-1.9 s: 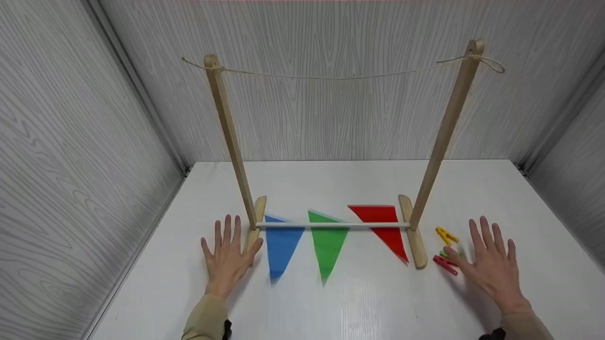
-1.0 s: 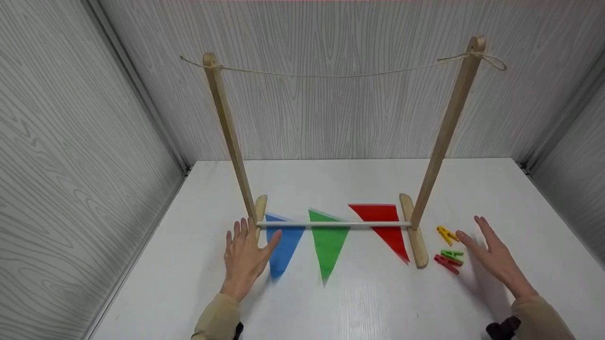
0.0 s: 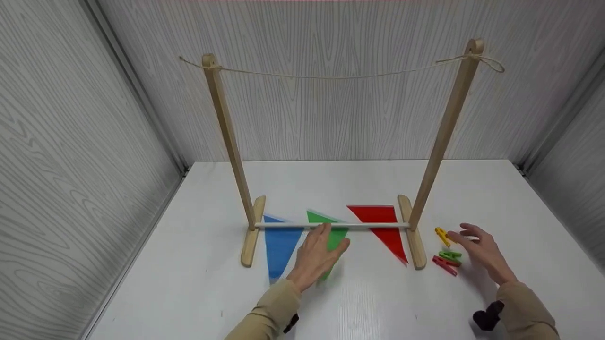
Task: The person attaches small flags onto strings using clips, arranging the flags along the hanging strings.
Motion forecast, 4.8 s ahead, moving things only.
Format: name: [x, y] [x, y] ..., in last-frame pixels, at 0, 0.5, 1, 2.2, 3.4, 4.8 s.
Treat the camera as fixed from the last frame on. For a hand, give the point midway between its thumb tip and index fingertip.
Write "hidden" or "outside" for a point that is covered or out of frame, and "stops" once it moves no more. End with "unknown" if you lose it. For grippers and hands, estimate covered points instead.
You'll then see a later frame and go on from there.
red triangular flag: [383, 226] [383, 226] [383, 226] [384, 228] [381, 238] [374, 256]
left hand: [334, 225] [361, 231] [373, 237] [376, 246] [371, 242] [364, 239]
right hand: [451, 225] [451, 232] [453, 244] [453, 250] stops

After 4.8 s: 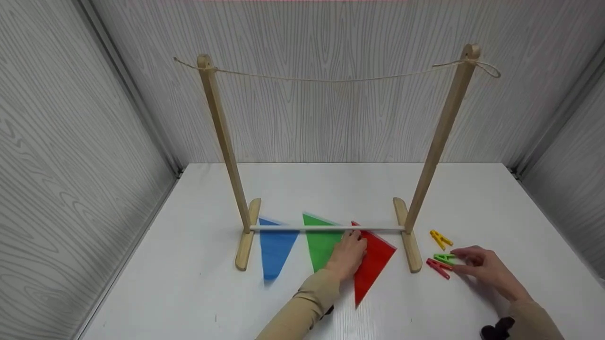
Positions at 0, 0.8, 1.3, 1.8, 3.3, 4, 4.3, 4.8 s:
red triangular flag: [370, 259] [369, 266] [371, 271] [372, 273] [381, 261] [384, 252] [381, 245] [367, 232]
green clothespin: [444, 258] [444, 258] [444, 258] [444, 258] [449, 250] [448, 234] [449, 222] [450, 203]
left hand: [360, 242] [355, 242] [358, 240] [357, 238] [355, 235] [361, 227] [357, 220] [351, 205]
right hand: [446, 255] [445, 254] [445, 255] [445, 255] [450, 246] [452, 227] [452, 217] [453, 199]

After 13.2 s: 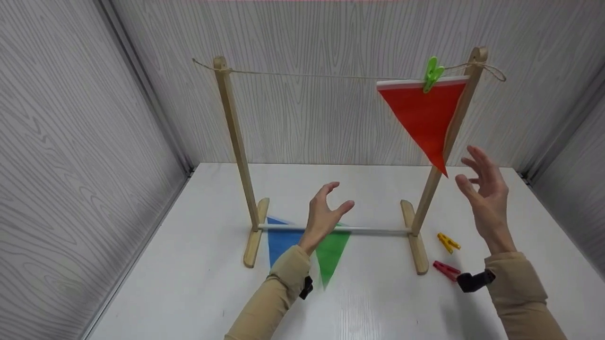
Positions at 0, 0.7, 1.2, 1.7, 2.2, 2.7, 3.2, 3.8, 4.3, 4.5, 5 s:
green triangular flag: [331, 246] [331, 246] [331, 246] [335, 243] [337, 242] [336, 246] [337, 248] [337, 254] [339, 259] [338, 263] [329, 260]
left hand: [342, 188] [335, 221] [331, 233] [332, 243] [332, 241] [331, 242] [330, 242] [336, 240] [338, 237] stops
right hand: [459, 160] [450, 220] [447, 232] [448, 238] stops

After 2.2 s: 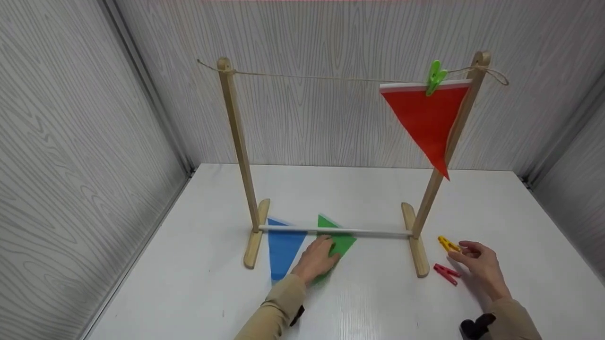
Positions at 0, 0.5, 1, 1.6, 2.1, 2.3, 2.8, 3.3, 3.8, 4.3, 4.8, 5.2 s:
green triangular flag: [337, 244] [337, 248] [338, 250] [338, 256] [339, 261] [339, 265] [329, 262] [326, 259] [325, 257] [328, 256] [331, 251] [332, 246]
left hand: [333, 243] [331, 244] [330, 244] [336, 242] [338, 238] [337, 238] [337, 235] [333, 233] [335, 230] [332, 221] [329, 217] [325, 212]

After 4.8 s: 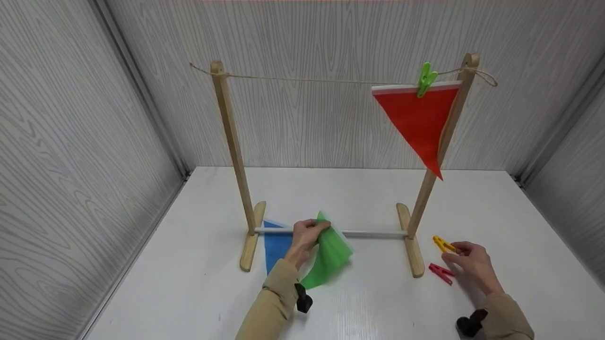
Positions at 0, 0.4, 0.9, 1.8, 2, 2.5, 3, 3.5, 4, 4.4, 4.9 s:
green triangular flag: [327, 252] [327, 247] [327, 244] [329, 229] [327, 225] [333, 212] [330, 206] [330, 197] [332, 186] [332, 179] [331, 167]
yellow clothespin: [444, 246] [444, 246] [443, 244] [443, 232] [443, 229] [441, 221] [437, 212] [435, 199] [429, 183] [419, 169] [415, 147]
left hand: [325, 218] [321, 214] [316, 209] [312, 199] [311, 195] [310, 189] [306, 180] [305, 172] [306, 161] [305, 154] [304, 141]
right hand: [443, 245] [443, 245] [443, 244] [447, 226] [447, 222] [447, 212] [446, 205] [446, 194] [439, 177] [431, 162] [426, 139]

